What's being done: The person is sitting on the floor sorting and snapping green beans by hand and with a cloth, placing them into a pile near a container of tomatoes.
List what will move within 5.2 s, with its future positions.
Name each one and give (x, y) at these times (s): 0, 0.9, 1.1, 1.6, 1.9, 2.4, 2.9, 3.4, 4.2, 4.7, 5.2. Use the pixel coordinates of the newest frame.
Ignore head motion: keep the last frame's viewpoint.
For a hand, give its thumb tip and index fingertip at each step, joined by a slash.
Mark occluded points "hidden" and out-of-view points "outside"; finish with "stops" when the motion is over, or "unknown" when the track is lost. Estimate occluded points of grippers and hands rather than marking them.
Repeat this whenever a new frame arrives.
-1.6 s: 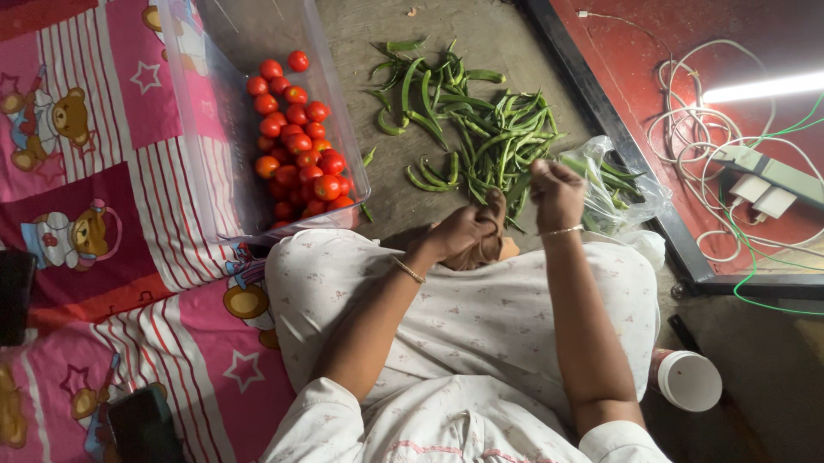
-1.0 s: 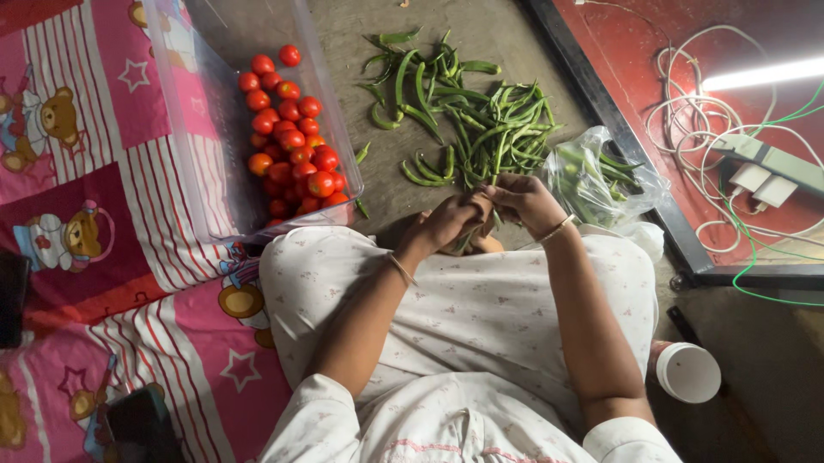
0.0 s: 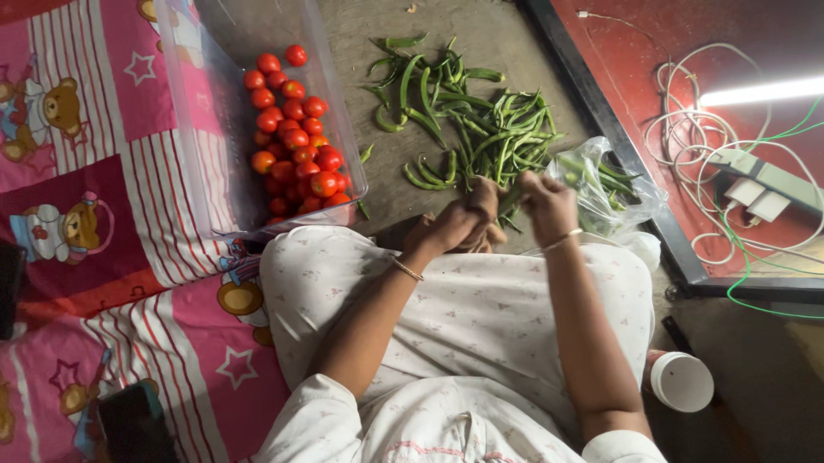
brown cloth: (476, 229) (479, 239) (477, 244) (464, 209) (472, 199) (467, 197) (452, 200) (460, 196) (463, 195) (436, 194) (424, 226)
dark green okra pod: (511, 198) (513, 208) (520, 207) (567, 187) hidden hidden hidden hidden hidden hidden hidden
green okra pod: hidden hidden hidden hidden (494, 184) (487, 195) (489, 190) (490, 184) (472, 185) (460, 186) (481, 190)
left hand: (488, 212)/(485, 211) (505, 217)/(499, 215) (511, 220)/(501, 210) (480, 206)/(470, 197) (470, 187)/(451, 160) (467, 183)/(476, 178) (452, 172)/(449, 172) (452, 190)/(461, 166) (436, 169)/(448, 173) (394, 148)/(435, 149) (480, 199)/(486, 194)
right hand: (530, 176)/(525, 182) (516, 175)/(516, 186) (529, 170)/(525, 174) (608, 161)/(598, 165) (494, 199)/(500, 173) (479, 197)/(478, 192) (463, 211)/(460, 203) (489, 197)/(494, 179) (456, 213)/(461, 210) (466, 212)/(466, 199) (495, 189)/(496, 184)

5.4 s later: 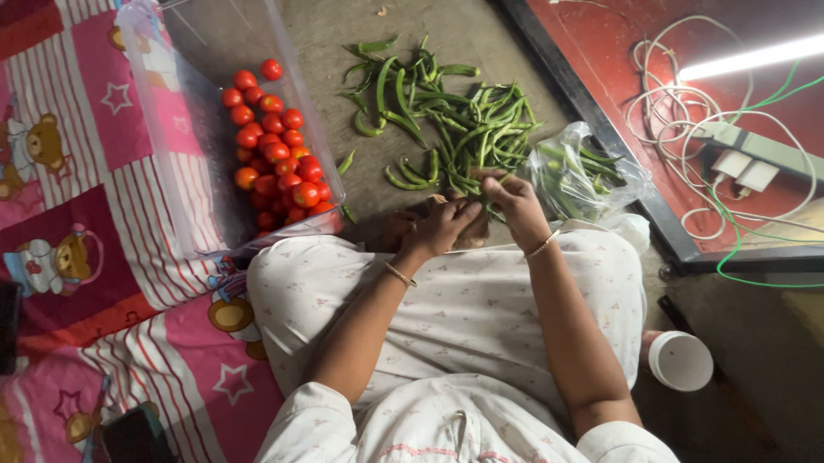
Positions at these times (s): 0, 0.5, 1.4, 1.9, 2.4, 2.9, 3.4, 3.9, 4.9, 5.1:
brown cloth: (453, 226) (448, 238) (420, 237) (416, 208) (415, 176) (432, 194) (450, 193) (415, 193) (441, 200) (442, 227)
green okra pod: (487, 202) (626, 159) hidden hidden hidden hidden hidden hidden hidden hidden
green okra pod: (404, 123) (404, 123) (404, 123) (404, 123) (433, 163) (408, 175) (429, 177) (408, 231) (432, 187) (460, 193)
left hand: (473, 207)/(476, 203) (462, 207)/(454, 224) (415, 228)/(429, 212) (409, 186)/(417, 171) (404, 164)/(404, 131) (395, 169)/(402, 165) (417, 182)/(428, 199) (356, 162)/(370, 153) (438, 176)/(444, 187) (452, 187)/(457, 180)
right hand: (491, 180)/(482, 175) (665, 147)/(659, 152) (513, 138)/(511, 144) (421, 148)/(422, 143) (465, 186)/(460, 175) (419, 230)/(419, 222) (449, 200)/(442, 213) (432, 250)/(430, 253) (436, 224)/(443, 227) (478, 195)/(479, 179)

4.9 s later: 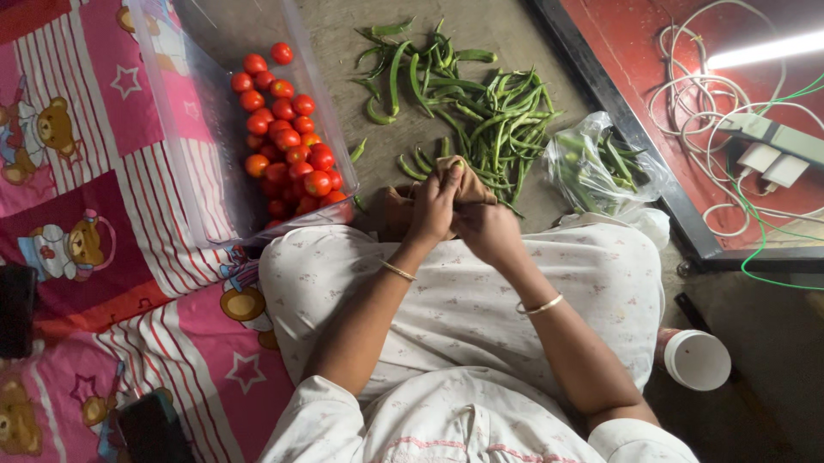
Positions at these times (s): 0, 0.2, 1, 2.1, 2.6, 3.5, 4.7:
brown cloth: (463, 190) (465, 219) (482, 229) (462, 221) (460, 225) (455, 227) (489, 201)
green okra pod: (456, 177) (486, 184) hidden (473, 213) (483, 218) (467, 217) (464, 208)
left hand: (462, 166)/(466, 178) (477, 177)/(481, 171) (501, 196)/(496, 187) (480, 190)/(472, 182) (480, 196)/(481, 182) (459, 171)/(469, 177) (470, 174)/(479, 165)
right hand: (458, 215)/(465, 218) (503, 186)/(504, 170) (505, 170)/(486, 173) (492, 179)/(488, 175) (486, 198)/(476, 183) (457, 198)/(449, 196) (501, 185)/(487, 175)

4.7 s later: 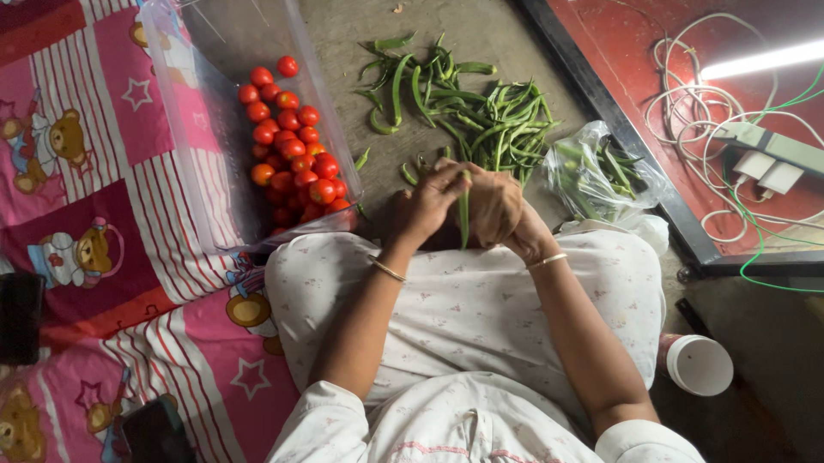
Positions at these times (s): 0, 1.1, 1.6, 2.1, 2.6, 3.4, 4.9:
brown cloth: (489, 208) (473, 224) (478, 209) (467, 226) (469, 213) (434, 209) (512, 197)
green okra pod: (463, 216) (426, 190) (476, 180) (439, 185) (464, 181) hidden (489, 184)
left hand: (469, 182)/(478, 173) (402, 157)/(413, 156) (477, 172)/(490, 172) (425, 149)/(442, 157) (469, 176)/(477, 172) (479, 227)/(472, 201) (478, 201)/(478, 210)
right hand: (501, 193)/(487, 183) (447, 235)/(439, 232) (488, 202)/(485, 200) (455, 217)/(443, 225) (479, 203)/(471, 191) (476, 193)/(479, 190) (564, 150)/(547, 139)

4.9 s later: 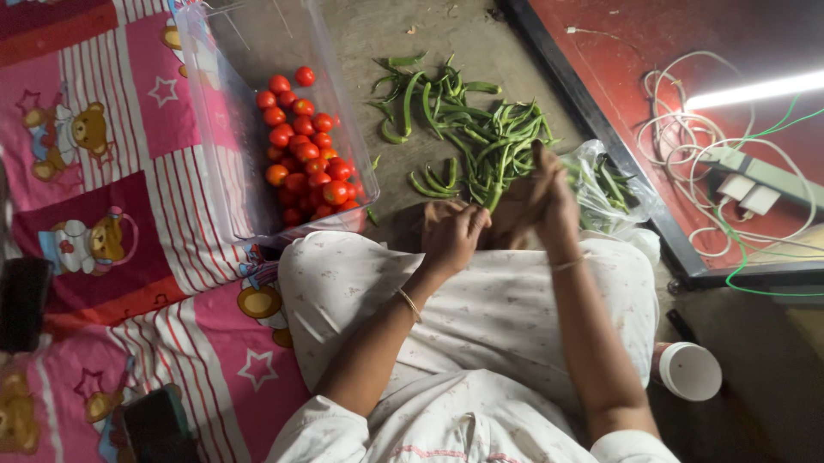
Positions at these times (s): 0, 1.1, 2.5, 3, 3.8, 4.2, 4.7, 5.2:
brown cloth: (512, 212) (486, 222) (459, 234) (447, 239) (482, 231) (483, 225) (477, 234) (478, 242)
curved green okra pod: (391, 136) (391, 136) (391, 136) (391, 136) hidden hidden hidden (452, 206)
left hand: (482, 213)/(481, 223) (485, 205)/(494, 204) (594, 199)/(603, 186) (396, 164)/(394, 158) (387, 159)/(389, 154) (440, 157)/(447, 158) (491, 211)/(491, 205) (453, 182)/(458, 182)
right hand: (563, 170)/(547, 159) (510, 198)/(496, 187) (444, 269)/(448, 267) (462, 247)/(468, 232) (542, 203)/(526, 192) (548, 193)/(534, 185) (501, 210)/(487, 197) (457, 249)/(464, 255)

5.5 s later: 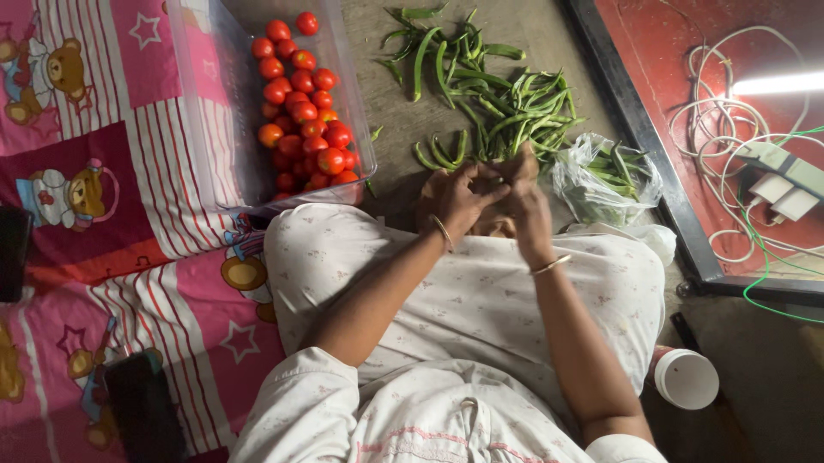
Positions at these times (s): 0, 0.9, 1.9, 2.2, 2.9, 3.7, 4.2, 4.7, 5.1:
brown cloth: (492, 212) (504, 203) (493, 199) (495, 205) (499, 198) (455, 204) (465, 190) (475, 196) (479, 192)
curved green okra pod: (473, 176) (497, 190) (505, 180) (495, 176) (472, 173) hidden hidden (519, 210) hidden
left hand: (506, 185)/(498, 174) (501, 163)/(510, 169) (494, 162)/(514, 170) (499, 175)/(515, 168) (456, 135)/(479, 119) (444, 119)/(448, 120) (500, 194)/(505, 192) (517, 209)/(514, 171) (504, 214)/(507, 215)
right hand: (531, 179)/(511, 173) (536, 180)/(517, 172) (508, 193)/(505, 166) (508, 192)/(497, 185) (539, 177)/(518, 186) (494, 210)/(495, 206) (509, 184)/(511, 188) (553, 166)/(541, 176) (518, 184)/(514, 186)

